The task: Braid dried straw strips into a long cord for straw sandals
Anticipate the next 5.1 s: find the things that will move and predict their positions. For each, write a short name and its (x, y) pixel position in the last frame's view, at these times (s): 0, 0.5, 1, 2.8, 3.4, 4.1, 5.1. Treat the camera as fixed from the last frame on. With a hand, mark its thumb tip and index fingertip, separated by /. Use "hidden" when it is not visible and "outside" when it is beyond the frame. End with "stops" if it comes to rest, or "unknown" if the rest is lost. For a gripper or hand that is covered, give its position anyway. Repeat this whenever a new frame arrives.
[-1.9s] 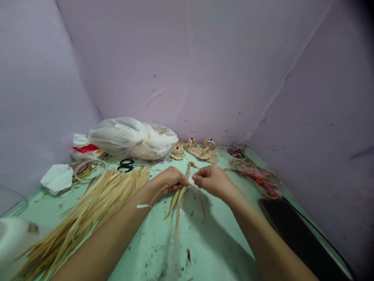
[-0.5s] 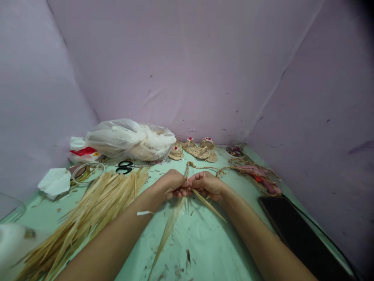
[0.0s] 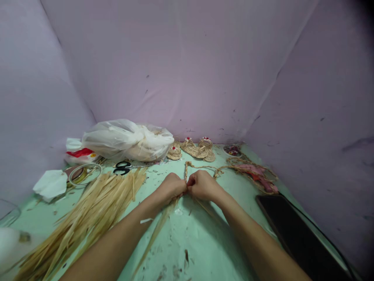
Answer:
right hand: (190, 190)/(188, 191) (183, 196)/(182, 194) (190, 178)/(189, 185) (189, 189)/(190, 189) (192, 189)/(190, 192) (187, 197)/(187, 201) (190, 193)/(189, 193)

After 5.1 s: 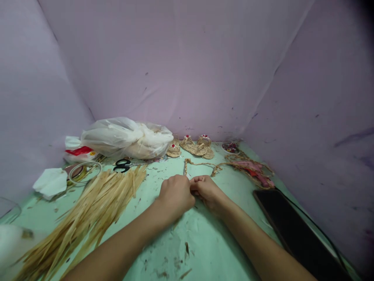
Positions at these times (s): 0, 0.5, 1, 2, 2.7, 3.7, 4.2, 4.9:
right hand: (189, 189)/(189, 189) (189, 190)/(187, 188) (187, 189)/(187, 189) (192, 196)/(189, 198) (188, 188)/(188, 191) (190, 192)/(188, 191) stops

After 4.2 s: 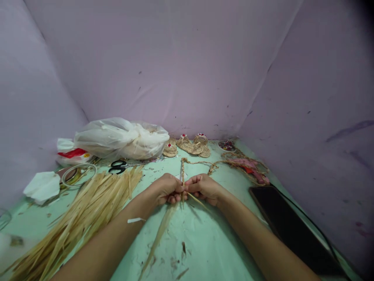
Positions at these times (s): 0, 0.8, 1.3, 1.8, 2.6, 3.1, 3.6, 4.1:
right hand: (185, 191)/(184, 192) (187, 191)/(185, 190) (187, 197)/(187, 195) (188, 183)/(184, 169) (186, 188)/(184, 188) (183, 191)/(183, 192) (190, 191)/(186, 195) (188, 191)/(186, 193)

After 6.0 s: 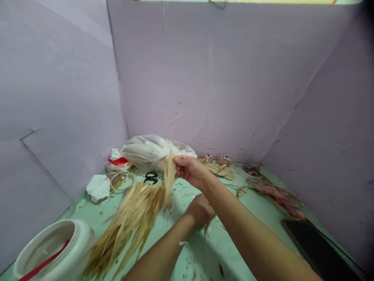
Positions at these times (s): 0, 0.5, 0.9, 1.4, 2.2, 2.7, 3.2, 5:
dried straw strip: (171, 176) (223, 215) (233, 215) (226, 216) (242, 227) (224, 211) (220, 207) hidden
right hand: (171, 163)/(174, 165) (201, 163)/(205, 167) (226, 203)/(232, 208) (220, 209)/(223, 204) (224, 208)/(224, 209) (221, 206)/(218, 204) (218, 207)/(218, 210) (219, 207)/(222, 213)

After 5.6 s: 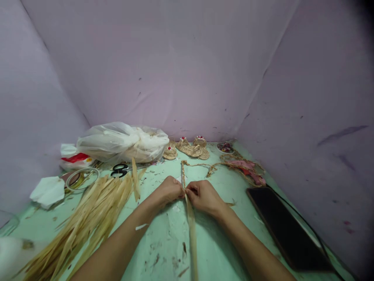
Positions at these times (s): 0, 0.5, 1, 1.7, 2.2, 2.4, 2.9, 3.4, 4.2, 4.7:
left hand: (182, 196)/(181, 196) (181, 195)/(184, 199) (188, 190)/(187, 197) (185, 196)/(184, 199) unknown
right hand: (189, 192)/(189, 198) (188, 196)/(186, 200) (186, 191)/(190, 191) (190, 196)/(191, 193) (189, 197)/(190, 192) (189, 196)/(189, 190) (189, 200)/(188, 194) (191, 199)/(191, 201) (194, 185)/(192, 187) (189, 201)/(190, 205)

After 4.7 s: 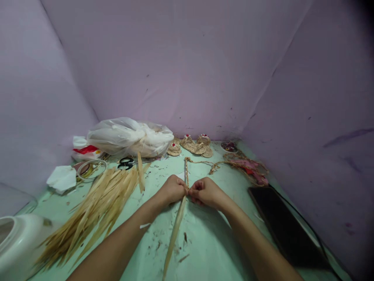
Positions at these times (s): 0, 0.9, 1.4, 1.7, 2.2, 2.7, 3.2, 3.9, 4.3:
short wide straw strip: (141, 172) (141, 172) (140, 170) (159, 160) (200, 197) (211, 189) (206, 222) (223, 217) (194, 196)
right hand: (192, 195)/(193, 199) (150, 179)/(142, 185) (141, 182)/(142, 185) (155, 166)/(157, 168) (193, 192)/(195, 194) (204, 180)/(202, 175) (228, 199)/(228, 203) (201, 198)/(201, 195) (193, 198)/(198, 192)

